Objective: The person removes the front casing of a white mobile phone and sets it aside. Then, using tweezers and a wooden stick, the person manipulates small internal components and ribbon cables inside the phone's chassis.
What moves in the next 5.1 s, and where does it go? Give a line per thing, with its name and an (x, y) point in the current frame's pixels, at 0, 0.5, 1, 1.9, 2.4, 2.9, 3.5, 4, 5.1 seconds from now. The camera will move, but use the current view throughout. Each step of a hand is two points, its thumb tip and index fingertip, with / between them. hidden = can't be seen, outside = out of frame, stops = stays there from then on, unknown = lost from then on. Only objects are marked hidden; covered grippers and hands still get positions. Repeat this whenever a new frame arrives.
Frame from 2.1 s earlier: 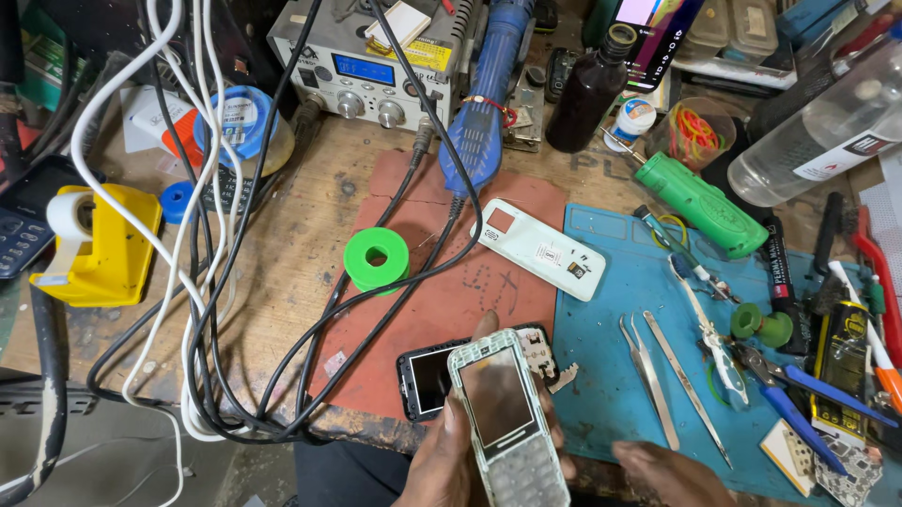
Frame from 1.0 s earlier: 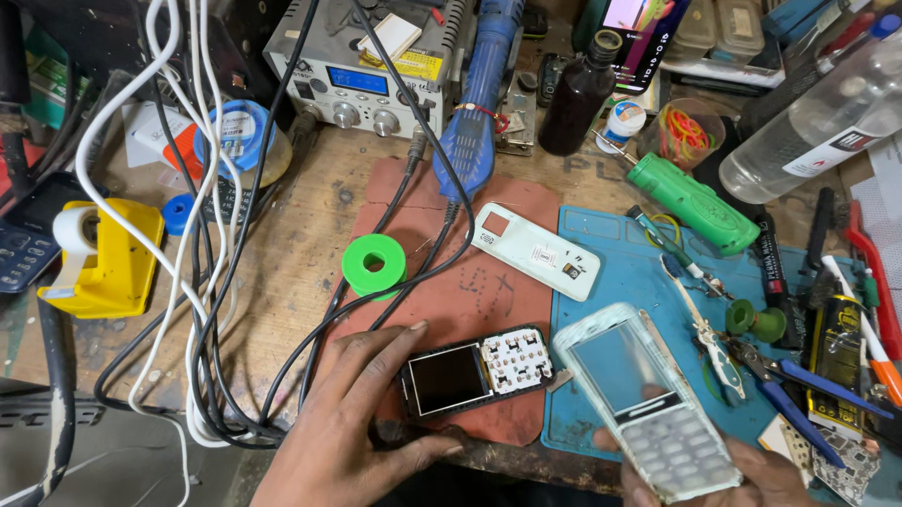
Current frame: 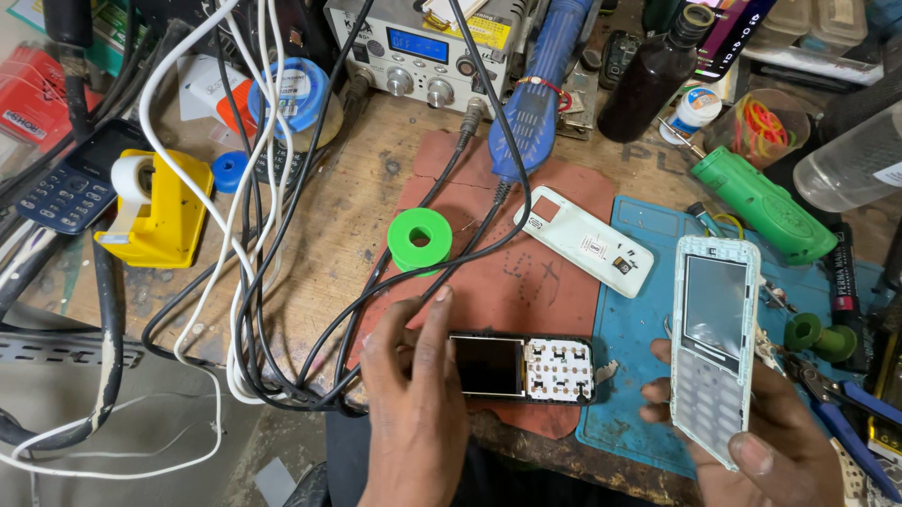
white phone front casing: (712, 348) (530, 360) (531, 380) (682, 290) (685, 291) (692, 306) (702, 297) (699, 291) (572, 342)
rubber phone keypad: (706, 404) (577, 368) (577, 384) (710, 325) (688, 326) (705, 345) (716, 334) (719, 321) (718, 336)
black phone chassis: (513, 368) (504, 362) (514, 386) (514, 368) (516, 373) (517, 386) (515, 367) (509, 360) (504, 365)
left hand: (449, 351)/(445, 296) (475, 426)/(399, 285) (475, 426)/(439, 315) (474, 418)/(419, 284) (484, 442)/(416, 289) (489, 451)/(400, 311) (472, 413)/(415, 285) (459, 401)/(393, 271) (464, 406)/(396, 276)
right hand: (731, 427)/(715, 342) (579, 421)/(570, 326) (572, 430)/(560, 331) (676, 354)/(755, 275) (649, 326)/(700, 285) (556, 289)/(568, 235) (670, 329)/(772, 277) (678, 317)/(782, 259) (567, 383)/(641, 254)

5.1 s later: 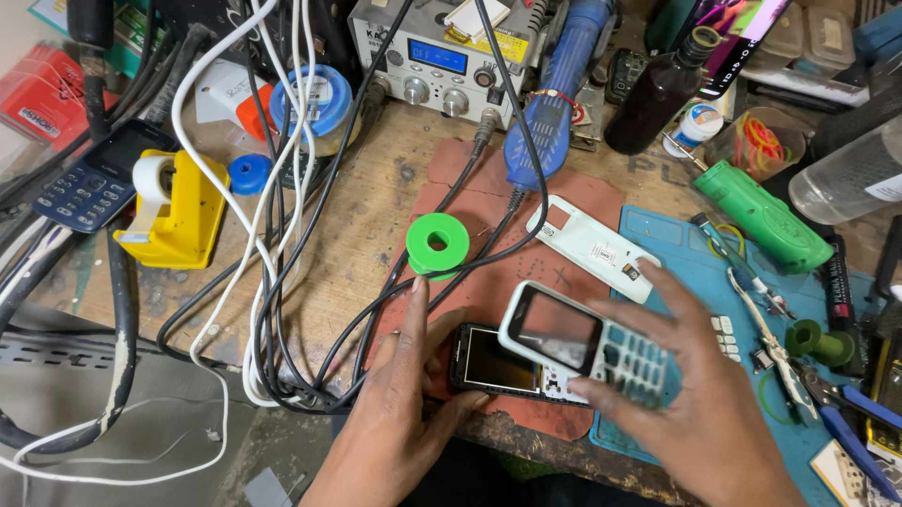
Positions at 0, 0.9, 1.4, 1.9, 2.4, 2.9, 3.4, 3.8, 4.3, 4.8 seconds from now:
white phone front casing: (585, 345) (710, 326) (730, 312) (739, 306) (609, 362) (542, 367) (526, 373) (519, 381) (537, 400) (501, 399)
rubber phone keypad: (726, 338) (724, 365) (684, 377) (642, 390) (598, 403) (559, 426) (546, 425) (540, 430) (550, 458) (525, 449)
left hand: (478, 408)/(414, 278) (476, 408)/(414, 282) (476, 404)/(442, 298) (475, 396)/(449, 300) (488, 419)/(480, 347) (515, 430)/(521, 371) (504, 422)/(502, 380) (504, 427)/(497, 397) (526, 452)/(525, 413) (505, 433)/(499, 401)
right hand: (579, 385)/(651, 260) (677, 354)/(747, 339) (710, 345)/(762, 320) (730, 342)/(796, 298) (635, 407)/(663, 338) (581, 430)/(590, 354) (584, 426)/(564, 397) (579, 441)/(568, 415) (579, 429)/(579, 406) (547, 451)/(542, 410)

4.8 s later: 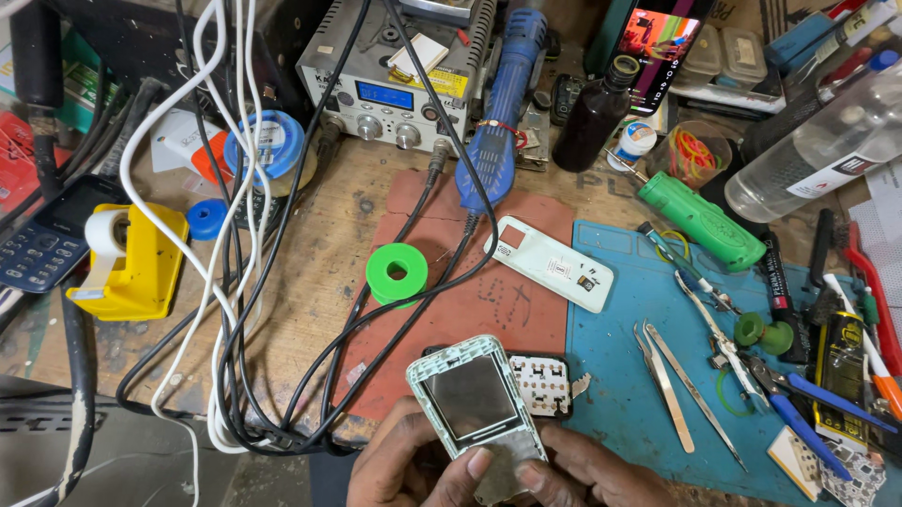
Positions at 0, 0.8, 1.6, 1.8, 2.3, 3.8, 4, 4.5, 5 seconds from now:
white phone front casing: (478, 418) (493, 391) (498, 388) (492, 389) (489, 389) (422, 446) (420, 457) (541, 429) (715, 337)
rubber phone keypad: (505, 466) (509, 439) (521, 434) (517, 436) (518, 437) (483, 471) (488, 481) (591, 460) (735, 373)
left hand: (480, 452)/(472, 420) (505, 457)/(482, 390) (508, 459)/(479, 386) (499, 456)/(477, 381) (490, 448)/(471, 384) (428, 480)/(417, 362) (422, 476)/(406, 366) (483, 480)/(404, 348) (476, 429)/(406, 335)
right hand: (530, 467)/(523, 426) (540, 457)/(548, 403) (542, 468)/(551, 406) (538, 466)/(548, 404) (531, 466)/(550, 400) (516, 461)/(539, 433) (531, 463)/(533, 423) (597, 447)/(586, 398) (701, 394)/(761, 366)

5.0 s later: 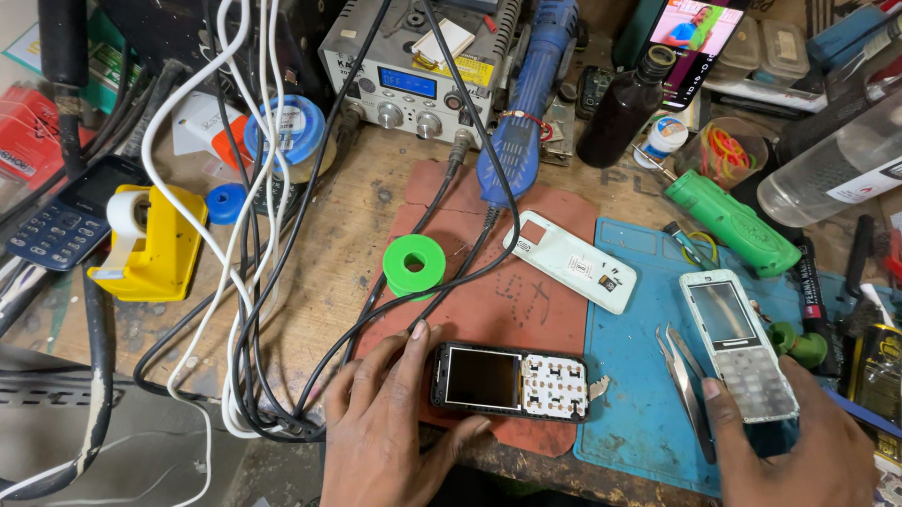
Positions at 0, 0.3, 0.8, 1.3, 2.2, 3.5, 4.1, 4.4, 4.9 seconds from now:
white phone front casing: (736, 344) (711, 353) (708, 349) (706, 349) (702, 338) stops
rubber phone keypad: (754, 382) (729, 387) (727, 384) (727, 385) (722, 372) stops
black phone chassis: (509, 382) (509, 382) (507, 381) (507, 381) (505, 403) (488, 415) (495, 427) (501, 431) (523, 443)
white and blue phone battery: hidden hidden hidden hidden hidden (508, 440) (509, 454) (513, 458) (548, 488)
left hand: (482, 426)/(414, 327) (479, 422)/(415, 328) (477, 420)/(415, 327) (473, 420)/(415, 327) (464, 453)/(410, 356) (487, 439)/(459, 410) (486, 474)/(473, 441) (487, 480)/(477, 451) (463, 478)/(483, 474)
right hand: (717, 402)/(782, 376) (697, 425)/(737, 413) (711, 399)/(764, 366) (705, 395)/(758, 363) (569, 469)/(596, 364) (559, 484)/(561, 421) (558, 480)/(587, 378) (542, 480)/(584, 386) (544, 466)/(561, 384)

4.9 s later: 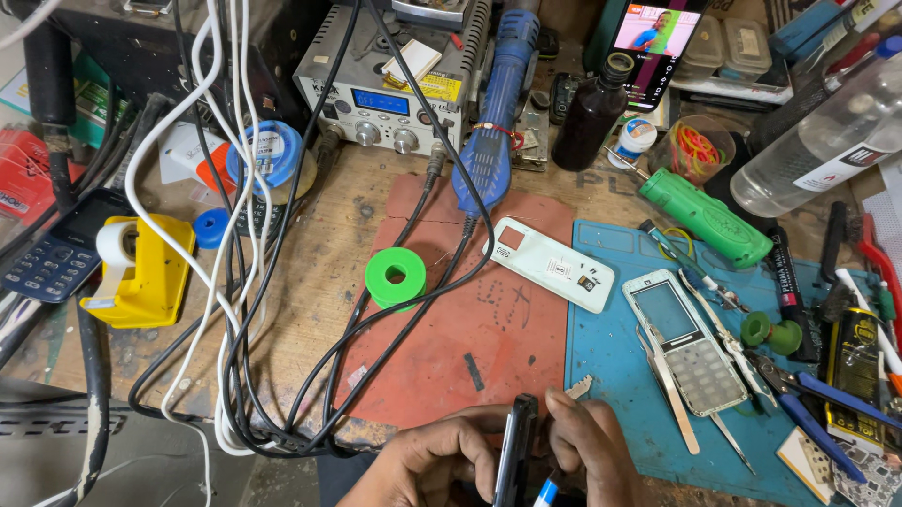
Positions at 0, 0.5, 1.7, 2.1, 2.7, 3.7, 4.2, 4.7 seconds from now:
black phone chassis: (514, 453) (438, 427) (459, 409) (462, 421) (454, 416) (451, 400) (459, 417) (484, 404)
white and blue phone battery: (545, 494) (590, 411) (522, 318) stops
left hand: (456, 491)/(478, 485) (425, 461)/(418, 433) (470, 427)/(440, 410) (425, 425)/(462, 339) (401, 407)/(465, 327) (420, 407)/(443, 325) (472, 464)/(433, 377) (500, 439)/(455, 358)
right hand: (542, 473)/(555, 390) (602, 445)/(613, 418) (507, 486)/(501, 445) (537, 505)/(530, 442) (545, 501)/(539, 453) (543, 495)/(569, 448) (568, 484)/(598, 421) (531, 450)/(519, 412)

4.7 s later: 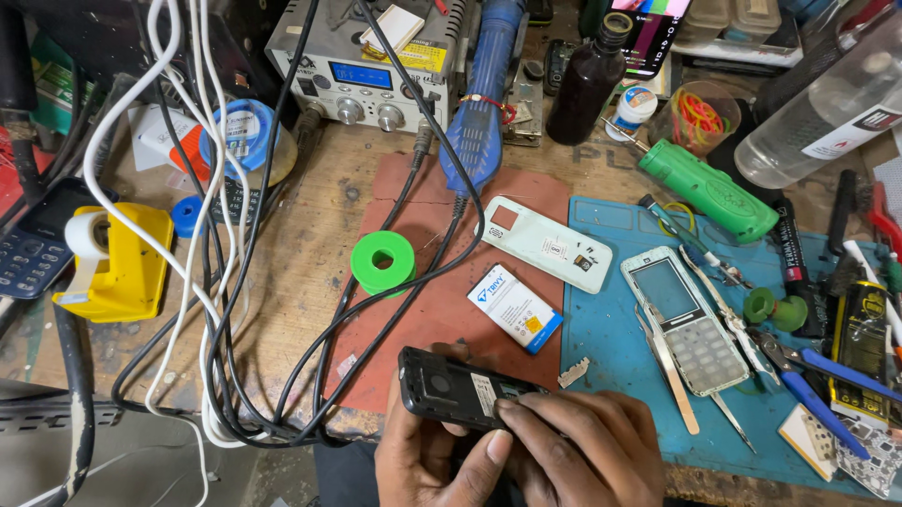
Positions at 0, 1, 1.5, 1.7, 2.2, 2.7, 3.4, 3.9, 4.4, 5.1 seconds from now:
black phone chassis: (479, 396) (469, 382) (469, 384) (470, 383) stops
curved metal tweezers: (669, 368) (669, 368) (675, 363) (674, 360) (663, 353) (677, 348) (633, 421) (595, 415) (591, 418) (594, 404)
left hand: (496, 432)/(449, 350) (451, 432)/(439, 394) (521, 470)/(488, 404) (513, 468)/(488, 402) (514, 467)/(489, 401) (516, 463)/(489, 397) stops
right hand: (527, 440)/(515, 403) (641, 405)/(664, 392) (668, 420)/(688, 399) (676, 408)/(697, 389) (661, 385)/(689, 373) (670, 354)/(696, 343) (613, 409)/(605, 392) (571, 413)/(575, 386) (582, 411)/(587, 393) (567, 402)/(573, 375)

